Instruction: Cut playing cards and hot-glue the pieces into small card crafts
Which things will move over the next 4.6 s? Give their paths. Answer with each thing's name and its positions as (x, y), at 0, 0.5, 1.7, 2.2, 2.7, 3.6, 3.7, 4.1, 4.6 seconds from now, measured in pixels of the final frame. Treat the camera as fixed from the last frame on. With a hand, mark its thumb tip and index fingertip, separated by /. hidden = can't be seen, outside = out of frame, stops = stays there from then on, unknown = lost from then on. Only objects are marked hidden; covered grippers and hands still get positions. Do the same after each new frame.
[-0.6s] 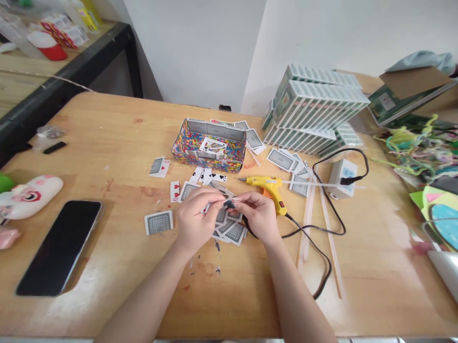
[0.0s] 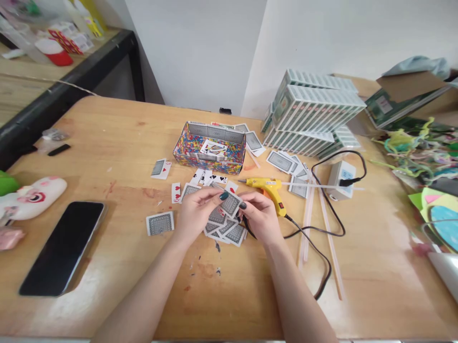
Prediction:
playing card piece with dark patterned back: (231, 205) (228, 208) (227, 211) (228, 212) (229, 215) (231, 214) (231, 214) (233, 212) (233, 209)
left hand: (225, 196)/(226, 194) (230, 197)/(228, 201) (226, 195)/(223, 200) (223, 196)/(221, 203) (229, 200)/(228, 201) (228, 200)/(227, 202) (228, 200)/(227, 202) (228, 198)/(231, 201) (228, 198)/(230, 196)
right hand: (241, 205)/(239, 202) (229, 209)/(235, 207) (231, 205)/(230, 208) (231, 206)/(231, 208) (232, 208)/(232, 210) (234, 205)/(233, 208) (234, 205)/(233, 207) (237, 202)/(237, 204) (238, 200)/(236, 203)

